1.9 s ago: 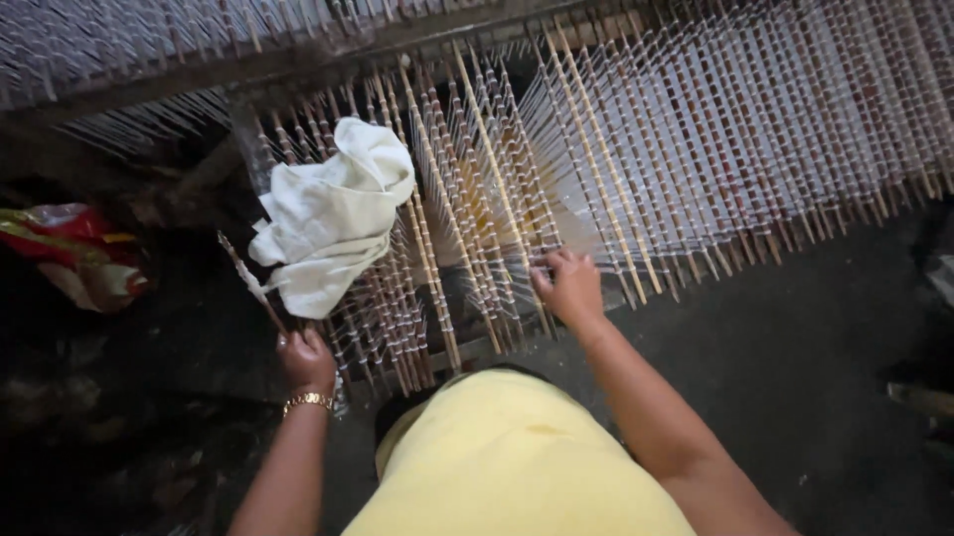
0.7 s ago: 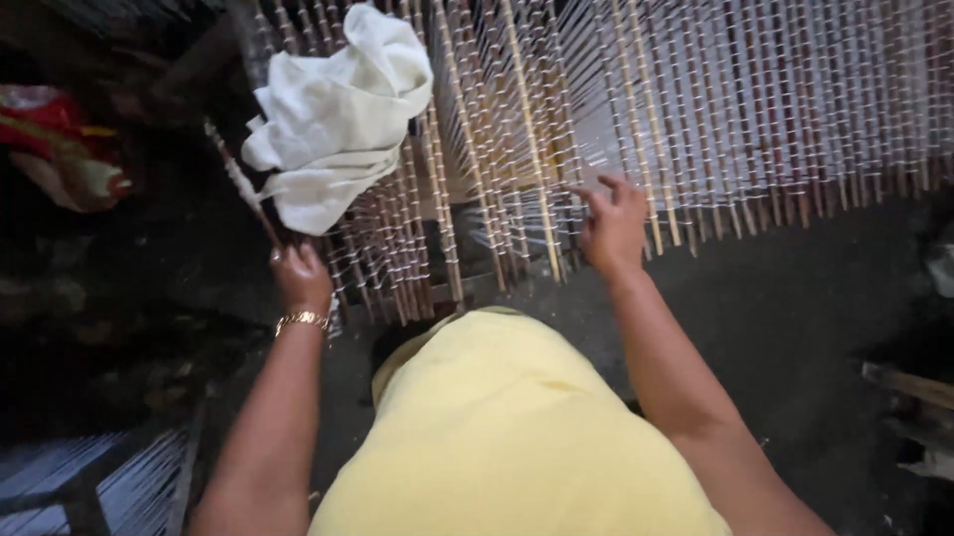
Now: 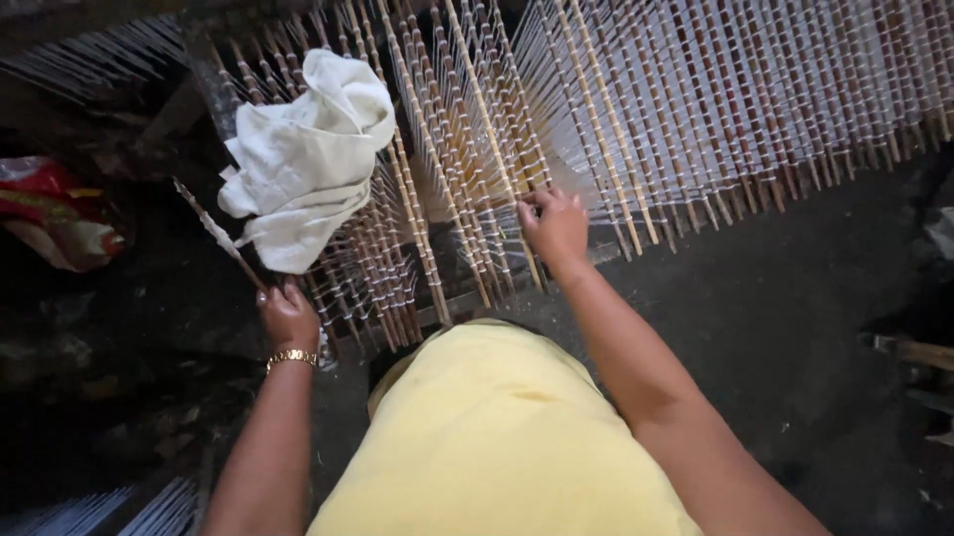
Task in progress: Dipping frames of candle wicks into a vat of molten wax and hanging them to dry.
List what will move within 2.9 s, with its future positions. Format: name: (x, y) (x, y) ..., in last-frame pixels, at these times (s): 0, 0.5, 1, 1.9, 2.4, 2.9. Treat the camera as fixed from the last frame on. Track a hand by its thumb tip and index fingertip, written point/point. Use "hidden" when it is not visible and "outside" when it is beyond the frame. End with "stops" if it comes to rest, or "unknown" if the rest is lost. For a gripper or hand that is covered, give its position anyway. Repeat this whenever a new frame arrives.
wax-coated stick: (221, 235) (228, 240) (224, 236) (195, 307) (469, 465) outside
three wooden rods with hanging wicks: (510, 116) (523, 100) (550, 102) outside outside outside
left hand: (289, 283)/(288, 295) (293, 285)/(292, 299) (289, 274)/(286, 286) (260, 373)/(259, 366) (511, 529)/(509, 515) outside
right hand: (520, 206)/(523, 205) (529, 205)/(537, 200) (556, 194)/(562, 189) outside unknown

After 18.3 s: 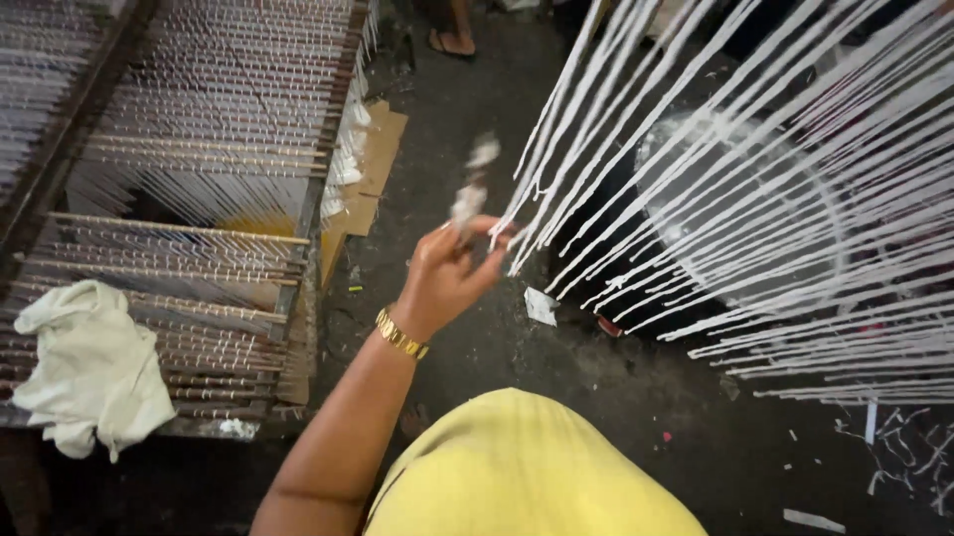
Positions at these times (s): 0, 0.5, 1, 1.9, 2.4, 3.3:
wax-coated stick: (473, 194) (348, 238) (489, 262) (490, 274) (530, 243) (517, 200)
three wooden rods with hanging wicks: hidden (656, 246) (621, 289) (597, 287) (584, 305) (579, 319)
left hand: (493, 251)/(497, 240) (390, 235)/(405, 215) (458, 286)/(482, 256) (459, 296)/(485, 255) (461, 286)/(486, 244) (454, 259)/(471, 217)

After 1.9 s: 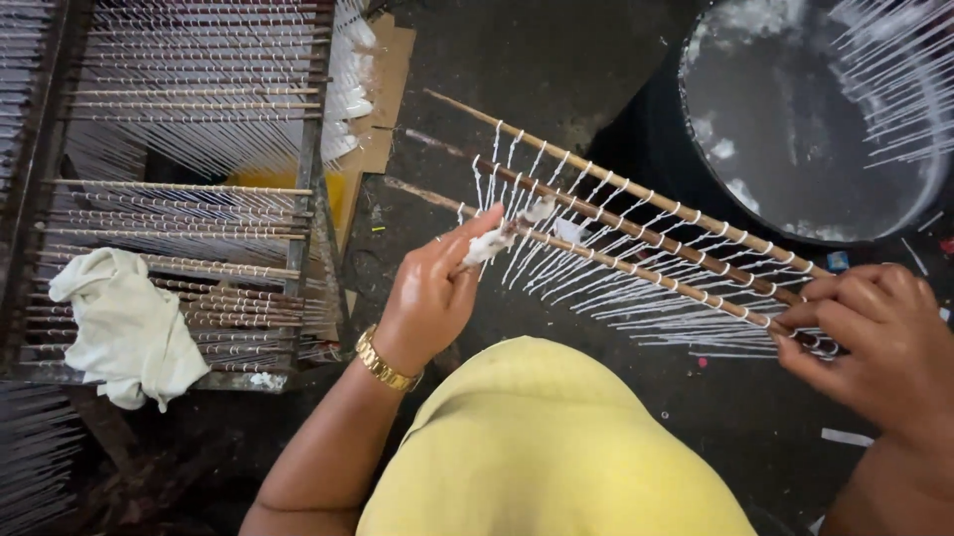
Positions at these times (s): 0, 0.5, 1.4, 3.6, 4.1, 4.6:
wax-coated stick: (504, 234) (552, 191) (534, 137) (472, 226) (471, 217) (319, 204)
three wooden rods with hanging wicks: (634, 231) (618, 252) (613, 270) hidden hidden (696, 217)
left hand: (469, 259)/(496, 212) (472, 247)/(498, 195) (462, 215)/(480, 162) (485, 267)/(484, 256) (482, 274)/(487, 262) (357, 216)/(375, 229)
right hand: (785, 336)/(789, 322) (764, 347)/(764, 336) (732, 349)/(737, 342) unknown

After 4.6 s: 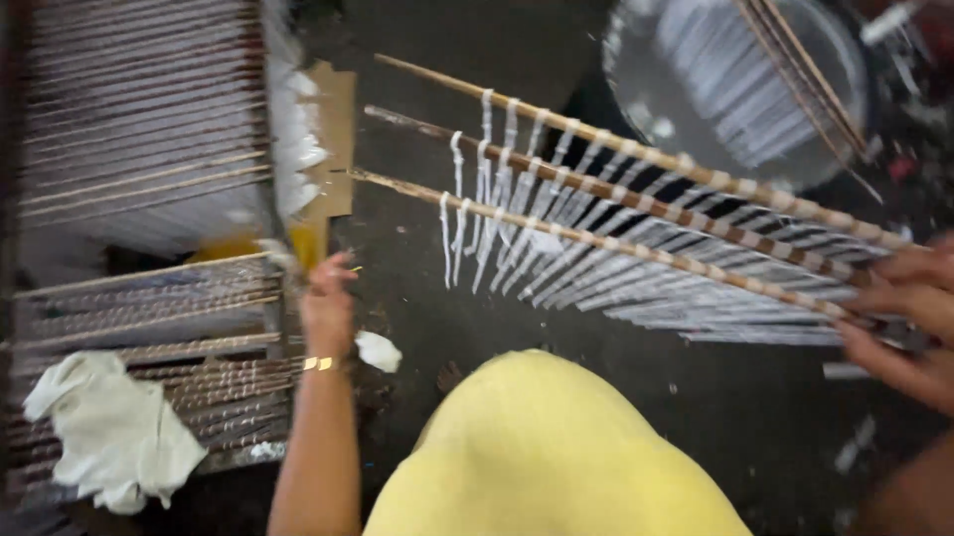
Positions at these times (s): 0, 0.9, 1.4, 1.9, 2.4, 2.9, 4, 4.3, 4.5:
wax-coated stick: (291, 265) (774, 273) (650, 196) (942, 52) outside outside (537, 248) (544, 269) (536, 275)
three wooden rods with hanging wicks: (648, 204) (717, 256) (832, 145) (871, 32) outside outside outside (802, 30) (806, 19)
left hand: (330, 268)/(351, 276) (656, 280)/(720, 242) (694, 221)/(710, 196) (812, 106)/(871, 53) (800, 51)/(884, 3) (838, 50)/outside (538, 260)/(533, 248) (563, 288)/(564, 285) (554, 295)/(552, 291)
right hand: (844, 335)/(848, 309) (803, 334)/(817, 335) (927, 225)/(943, 229) outside (907, 73)/(935, 70) outside (898, 50)/(905, 43) (824, 95)/(837, 85) (835, 86)/(847, 76)

